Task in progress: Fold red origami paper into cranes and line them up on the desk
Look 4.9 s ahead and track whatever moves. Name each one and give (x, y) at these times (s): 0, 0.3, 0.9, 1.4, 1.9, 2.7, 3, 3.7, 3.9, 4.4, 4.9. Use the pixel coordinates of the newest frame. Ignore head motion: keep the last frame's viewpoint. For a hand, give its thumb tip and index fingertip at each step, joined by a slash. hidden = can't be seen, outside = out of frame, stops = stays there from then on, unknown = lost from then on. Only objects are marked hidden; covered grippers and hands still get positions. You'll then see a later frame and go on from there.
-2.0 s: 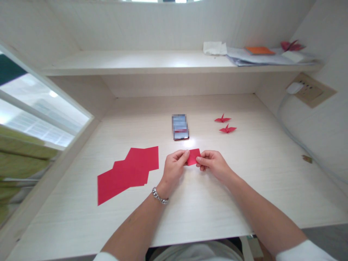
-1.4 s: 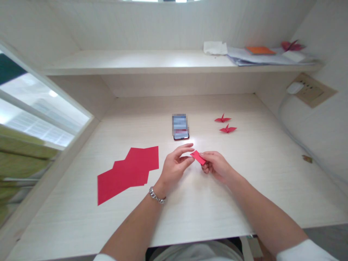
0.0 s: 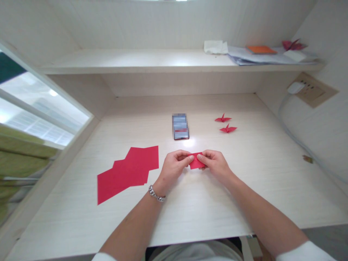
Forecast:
small folded red origami paper: (197, 161) (197, 165) (196, 166) (196, 167) (196, 167) (196, 166) (196, 166) (195, 167) (194, 167) (194, 168) (192, 162)
left hand: (194, 158)/(193, 158) (196, 162)/(195, 160) (192, 162)/(193, 159) (191, 163)/(193, 162) (193, 163)/(194, 160) (191, 162)/(191, 153) (192, 159)/(191, 153) (194, 160)/(191, 156) (193, 160)/(191, 155) (193, 161)/(191, 154) (190, 156)/(187, 150)
right hand: (198, 156)/(199, 161) (197, 162)/(196, 161) (198, 164)/(196, 158) (201, 163)/(197, 161) (197, 165)/(194, 162) (197, 165)/(195, 162) (198, 165)/(195, 161) (197, 165)/(194, 162) (196, 166)/(193, 163) (195, 166)/(194, 163) (197, 164)/(195, 158)

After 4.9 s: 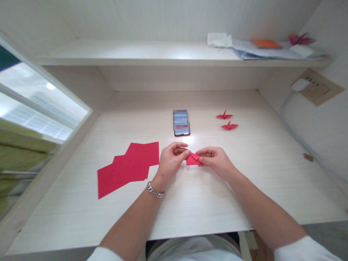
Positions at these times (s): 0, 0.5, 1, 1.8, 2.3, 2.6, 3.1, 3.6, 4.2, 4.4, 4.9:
left hand: (191, 152)/(188, 146) (191, 151)/(187, 145) (192, 154)/(189, 147) (193, 152)/(191, 145) (193, 154)/(190, 149) (194, 157)/(191, 151) (195, 154)/(189, 147) (194, 154)/(186, 148) (190, 150)/(181, 146) (192, 152)/(184, 147) (196, 157)/(189, 151)
right hand: (198, 160)/(196, 155) (200, 156)/(197, 154) (196, 158)/(195, 158) (196, 159)/(195, 160) (195, 160)/(194, 162) (195, 159)/(195, 162) (197, 158)/(197, 162) (196, 158)/(196, 161) (198, 156)/(198, 159) (196, 158)/(197, 161) (198, 159)/(198, 163)

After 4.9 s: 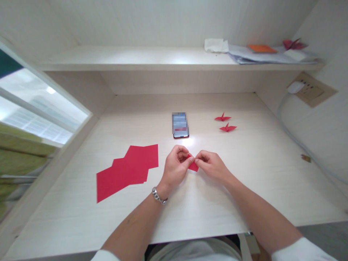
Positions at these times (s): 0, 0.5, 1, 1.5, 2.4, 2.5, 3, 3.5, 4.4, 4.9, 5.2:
small folded red origami paper: (193, 165) (192, 161) (197, 166) (192, 150) (194, 161) (194, 162) (195, 163) (196, 161) (195, 164) stops
left hand: (195, 159)/(188, 153) (191, 155)/(188, 150) (186, 161)/(187, 155) (196, 155)/(194, 153) (197, 161)/(195, 158) (196, 160)/(194, 158) (196, 161)/(198, 160) (196, 161)/(197, 163) (196, 161)/(198, 158) (196, 160)/(196, 155) (198, 161)/(197, 155)
right hand: (197, 161)/(196, 165) (196, 158)/(196, 160) (201, 161)/(202, 164) (196, 155)/(196, 158) (200, 160)/(199, 157) (199, 161)/(200, 157) (201, 160)/(200, 155) (202, 159)/(201, 155) (199, 160)/(198, 160) (198, 160)/(197, 161) (196, 162)/(194, 162)

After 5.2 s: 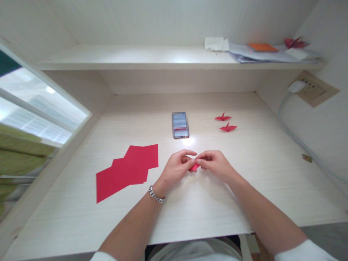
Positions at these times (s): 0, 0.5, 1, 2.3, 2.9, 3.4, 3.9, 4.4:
left hand: (198, 161)/(197, 155) (195, 156)/(196, 151) (196, 156)/(197, 152) (196, 157)/(193, 150) (197, 158)/(195, 152) (194, 158)/(197, 151) (196, 162)/(198, 158) (193, 156)/(193, 149)
right hand: (197, 162)/(195, 162) (197, 161)/(196, 161) (197, 161)/(196, 161) (203, 154)/(202, 150) (198, 159)/(198, 160) (199, 160)/(200, 163) (198, 164)/(197, 167) (199, 161)/(199, 164)

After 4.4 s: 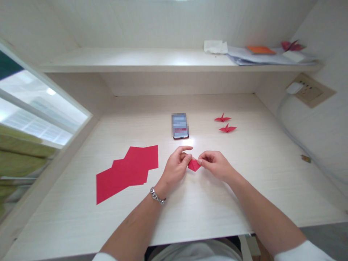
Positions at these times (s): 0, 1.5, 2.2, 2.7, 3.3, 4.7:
small folded red origami paper: (194, 165) (198, 169) (200, 162) (197, 161) (200, 162) (196, 158)
left hand: (193, 156)/(193, 150) (195, 167)/(197, 170) (193, 159)/(195, 160) (197, 160)/(197, 163) (200, 163)/(201, 161) (198, 156)/(198, 157)
right hand: (199, 162)/(199, 165) (203, 163)/(203, 165) (208, 157)/(208, 160) (205, 152)/(204, 155) (204, 153)/(206, 158) (198, 156)/(196, 154)

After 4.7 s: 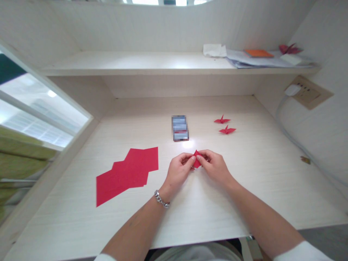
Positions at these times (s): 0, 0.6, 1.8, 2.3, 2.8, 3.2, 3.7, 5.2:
small folded red origami paper: (196, 159) (196, 159) (197, 164) (196, 165) (196, 166) (196, 166) (196, 167) (194, 159)
right hand: (198, 157)/(195, 155) (199, 158)/(197, 156) (199, 162)/(199, 162) (199, 163)/(197, 164) (199, 166)/(197, 164) (199, 166)/(197, 165) (199, 166)/(196, 165) (196, 163)/(193, 159)

